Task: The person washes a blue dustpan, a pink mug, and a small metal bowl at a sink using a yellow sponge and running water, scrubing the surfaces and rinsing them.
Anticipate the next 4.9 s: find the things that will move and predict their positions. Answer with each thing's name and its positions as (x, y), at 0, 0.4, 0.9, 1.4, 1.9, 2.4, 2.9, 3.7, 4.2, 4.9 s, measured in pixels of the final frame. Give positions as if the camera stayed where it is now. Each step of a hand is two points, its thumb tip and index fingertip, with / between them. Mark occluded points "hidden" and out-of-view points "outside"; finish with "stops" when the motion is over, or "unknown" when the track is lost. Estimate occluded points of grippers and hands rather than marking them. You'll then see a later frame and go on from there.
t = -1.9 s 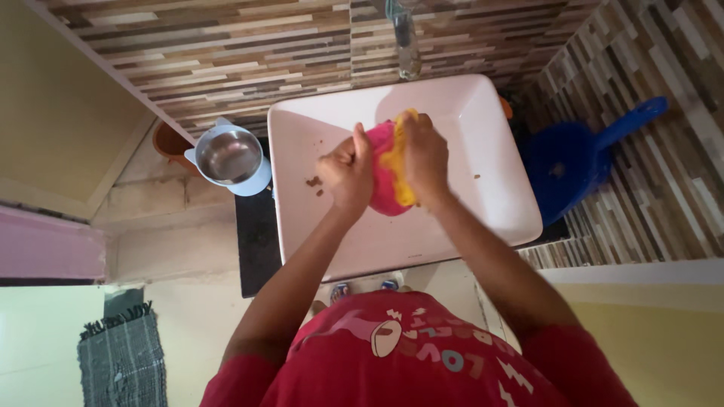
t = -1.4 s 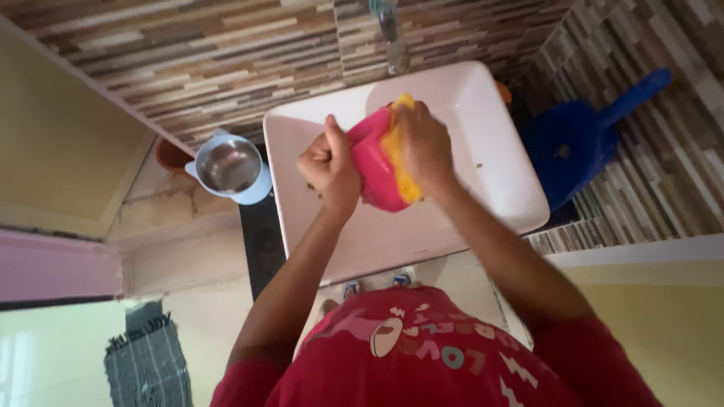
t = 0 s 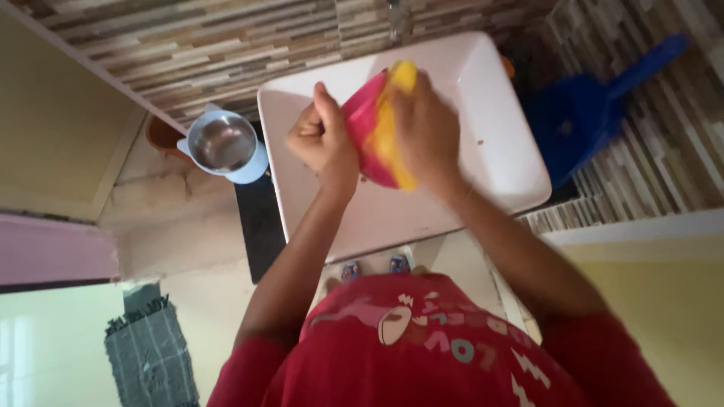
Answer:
pink plastic mug: (371, 133) (371, 134) (371, 135) (388, 172) (387, 105) (385, 107) (374, 123) (376, 126) (380, 138) (360, 148)
yellow mesh sponge: (393, 124) (404, 124) (438, 125) (399, 138) (396, 131) (412, 68) (405, 91) (421, 91) (420, 99) (467, 146)
left hand: (324, 84)/(337, 128) (318, 86)/(327, 128) (323, 127)/(326, 115) (357, 109)/(366, 130) (331, 132)/(354, 125) (344, 130)/(362, 120) (353, 123)/(370, 132) (369, 136)/(380, 151) (390, 144)/(395, 168) (314, 134)/(339, 128)
right hand: (389, 93)/(399, 81) (395, 78)/(390, 85) (436, 78)/(413, 84) (386, 118)/(391, 116) (352, 161)/(356, 144) (406, 77)/(420, 47) (395, 70)/(394, 56) (418, 68)/(430, 61) (402, 86)/(403, 100) (474, 117)/(456, 107)

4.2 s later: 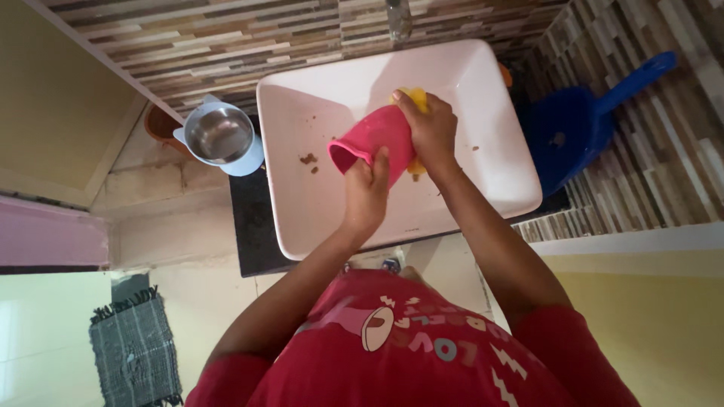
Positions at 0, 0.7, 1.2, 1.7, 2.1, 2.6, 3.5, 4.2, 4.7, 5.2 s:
pink plastic mug: (374, 145) (355, 154) (372, 159) (395, 175) (401, 175) (386, 154) (409, 150) (358, 143) (393, 157) (405, 121)
yellow mesh sponge: (415, 109) (459, 156) (477, 166) (435, 134) (447, 111) (431, 137) (401, 174) (391, 145) hidden hidden
left hand: (384, 151)/(388, 174) (310, 138)/(335, 133) (330, 131)/(356, 136) (364, 140)/(377, 155) (365, 139)/(372, 157) (407, 189)/(399, 167) (374, 136)/(383, 142) (327, 116)/(362, 122) (368, 125)/(381, 124) (353, 109)/(375, 103)
right hand: (397, 95)/(399, 108) (467, 128)/(450, 118) (472, 130)/(463, 133) (414, 116)/(428, 109) (437, 94)/(443, 98) (442, 82)/(437, 104) (387, 149)/(390, 145) (404, 137)/(402, 116) (360, 155)/(358, 139) (409, 106)/(389, 101)

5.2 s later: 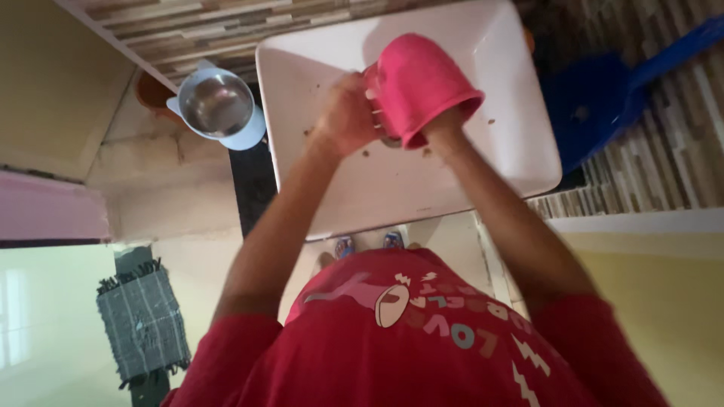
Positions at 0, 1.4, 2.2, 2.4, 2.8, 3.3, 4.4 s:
pink plastic mug: (422, 87) (419, 117) (363, 117) (355, 125) (357, 124) (411, 126) (403, 149)
yellow mesh sponge: hidden hidden (444, 132) (467, 120) (391, 126) hidden hidden
left hand: (368, 69)/(390, 66) (401, 84)/(380, 68) (311, 103)/(343, 94) (306, 100)/(346, 88) (327, 107)/(363, 100) (369, 95)/(383, 90) (356, 126)/(388, 78)
right hand: (426, 70)/(405, 65) (402, 103)/(386, 85) (458, 110)/(438, 99) (486, 100)/(463, 86) (414, 110)/(416, 93) (387, 113)/(376, 104) (374, 133)/(362, 104)

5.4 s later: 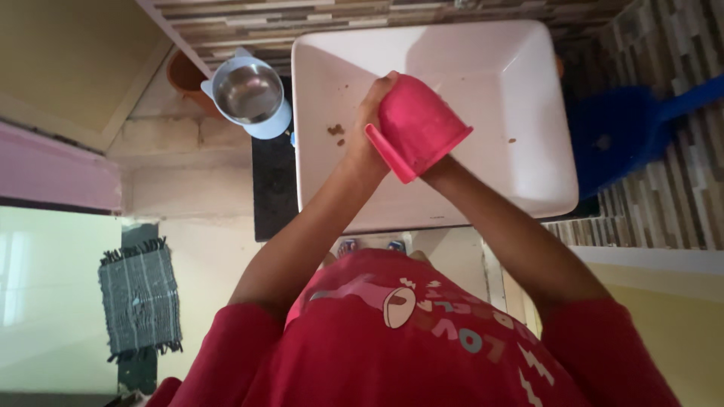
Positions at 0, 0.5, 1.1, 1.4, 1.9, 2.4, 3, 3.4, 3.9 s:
pink plastic mug: (417, 127) (443, 121) (424, 112) (403, 104) (398, 108) (399, 118) (399, 116) (394, 120) (354, 116)
yellow mesh sponge: hidden hidden hidden hidden hidden hidden hidden (398, 178) (448, 155)
left hand: (389, 73)/(409, 81) (385, 93)/(414, 77) (403, 92)/(390, 78) (365, 82)/(378, 69) (365, 79)/(375, 71) (375, 84)/(378, 83) (356, 84)/(380, 80) (358, 85)/(374, 76) (322, 95)/(329, 81)
right hand: (388, 134)/(382, 99) (427, 113)/(413, 80) (402, 97)/(381, 85) (373, 102)/(365, 86) (371, 98)/(351, 96) (359, 123)/(349, 108) (374, 118)/(363, 100) (386, 121)/(372, 103) (457, 143)/(439, 130)

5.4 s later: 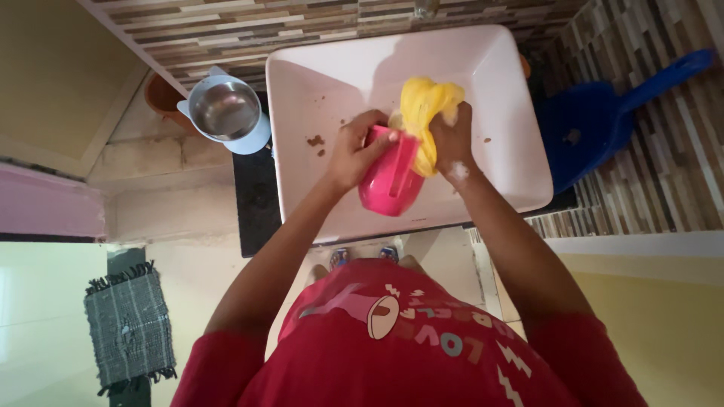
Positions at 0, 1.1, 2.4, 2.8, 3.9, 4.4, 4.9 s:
pink plastic mug: (391, 172) (367, 136) (529, 112) outside (578, 115) stops
yellow mesh sponge: (425, 116) (407, 169) (494, 182) (479, 182) (513, 193) (482, 184) (439, 132)
small steel bowl: (224, 109) (224, 109) (224, 109) (224, 109) (224, 109) (240, 105) (366, 111)
left hand: (385, 133)/(376, 118) (341, 102)/(344, 139) (477, 116)/(449, 103) (643, 61)/(660, 49) (422, 129)/(430, 121) (256, 128)/(256, 124) (334, 91)/(346, 97)
right hand: (427, 104)/(427, 96) (397, 169)/(417, 146) (491, 178)/(502, 161) (482, 191)/(500, 165) (508, 187)/(539, 172) (480, 184)/(503, 164) (438, 144)/(453, 120)

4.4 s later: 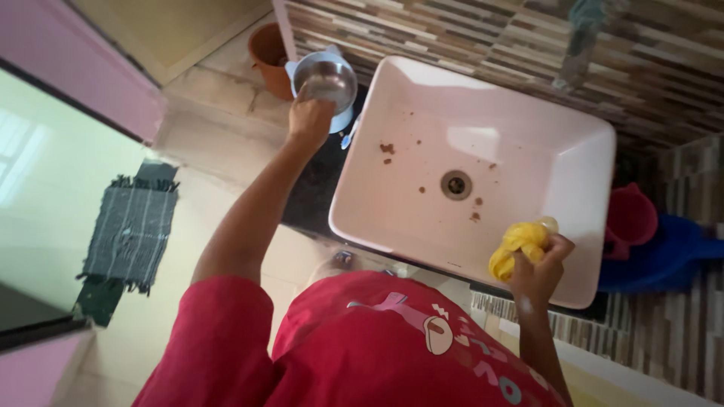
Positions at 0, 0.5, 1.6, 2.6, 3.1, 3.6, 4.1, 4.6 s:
yellow mesh sponge: (519, 248) (507, 182) (490, 175) (513, 197) (489, 169) (506, 207) (501, 187) (481, 201)
small steel bowl: (325, 84) (450, 135) (471, 180) (472, 172) (473, 174) (474, 176) (482, 196) (472, 173)
left hand: (329, 110)/(331, 106) (424, 105)/(431, 115) (473, 150)/(454, 171) (436, 139)/(439, 165) (487, 167)/(475, 186) (430, 133)/(437, 135) (479, 150)/(452, 181) (440, 138)/(468, 151)
right hand: (517, 246)/(548, 237) (500, 193)/(525, 176) (494, 153)/(491, 152) (524, 176)/(511, 165) (493, 174)/(506, 151) (525, 159)/(513, 146) (501, 170)/(492, 172) (492, 197)/(493, 185)

